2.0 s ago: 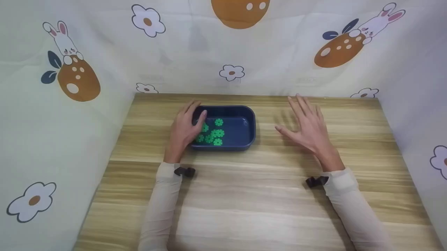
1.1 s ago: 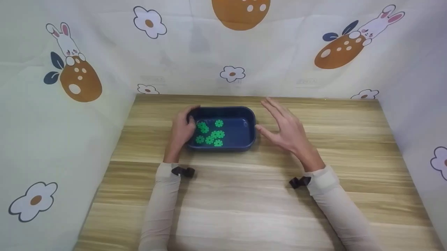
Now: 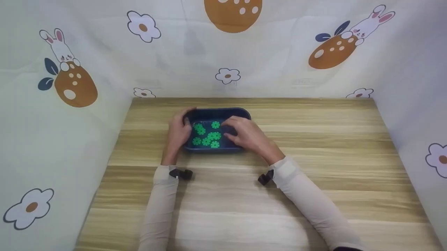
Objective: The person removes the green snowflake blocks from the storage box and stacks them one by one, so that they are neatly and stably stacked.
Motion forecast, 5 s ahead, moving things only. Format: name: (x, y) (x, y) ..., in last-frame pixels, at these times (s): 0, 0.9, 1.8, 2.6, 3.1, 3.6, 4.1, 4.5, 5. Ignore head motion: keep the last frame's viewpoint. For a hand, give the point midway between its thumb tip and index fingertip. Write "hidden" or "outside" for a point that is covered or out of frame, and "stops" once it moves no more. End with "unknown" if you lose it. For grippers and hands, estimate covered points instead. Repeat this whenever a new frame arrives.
green snowflake block: (217, 136) (217, 136) (218, 136) (222, 127) (236, 125) (255, 123) (263, 128) (265, 131) (269, 131)
right hand: (221, 132) (212, 136) (214, 138) (219, 130) (233, 128) (252, 127) (261, 132) (262, 134) (265, 135)

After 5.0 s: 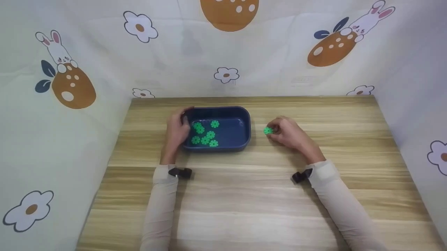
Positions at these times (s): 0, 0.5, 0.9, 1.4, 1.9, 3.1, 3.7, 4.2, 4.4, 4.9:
right hand: (265, 134) (267, 134) (268, 134) (258, 127) (241, 125) (216, 134) (212, 138) stops

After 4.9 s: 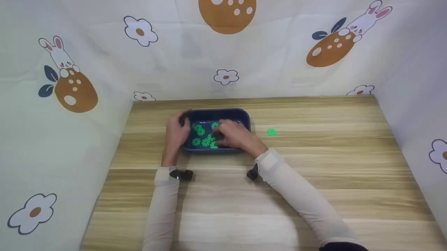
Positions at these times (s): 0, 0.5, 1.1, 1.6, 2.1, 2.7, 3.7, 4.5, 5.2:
green snowflake block: (214, 145) (215, 143) (215, 140) (217, 140) (217, 139) (220, 133) (247, 127) (266, 127) (272, 131)
right hand: (211, 143) (213, 144) (214, 143) (215, 143) (217, 143) (219, 136) (245, 131) (265, 131) (270, 134)

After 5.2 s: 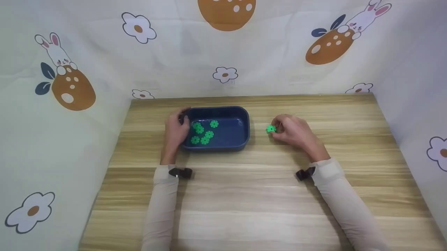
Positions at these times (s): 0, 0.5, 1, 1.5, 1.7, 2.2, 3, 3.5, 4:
right hand: (269, 132) (269, 132) (269, 132) (270, 132) (273, 132) (270, 125) (240, 122) (221, 129) (212, 135)

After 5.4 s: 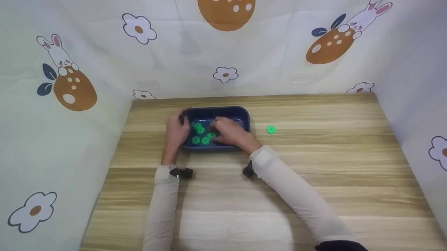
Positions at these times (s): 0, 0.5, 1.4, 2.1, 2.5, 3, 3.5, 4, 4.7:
green snowflake block: (211, 136) (213, 134) (227, 118) (238, 121) (248, 123) (265, 123) (272, 127) stops
right hand: (208, 138) (210, 137) (223, 122) (235, 124) (245, 126) (261, 126) (269, 130) stops

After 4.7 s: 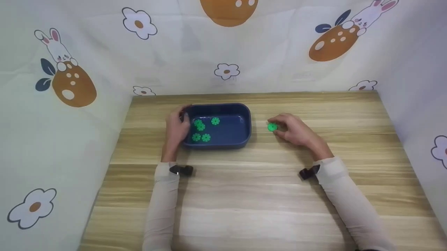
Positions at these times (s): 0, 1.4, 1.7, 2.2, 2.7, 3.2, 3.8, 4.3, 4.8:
right hand: (268, 129) (265, 127) (255, 122) (232, 123) (213, 132) (206, 136) (204, 140) stops

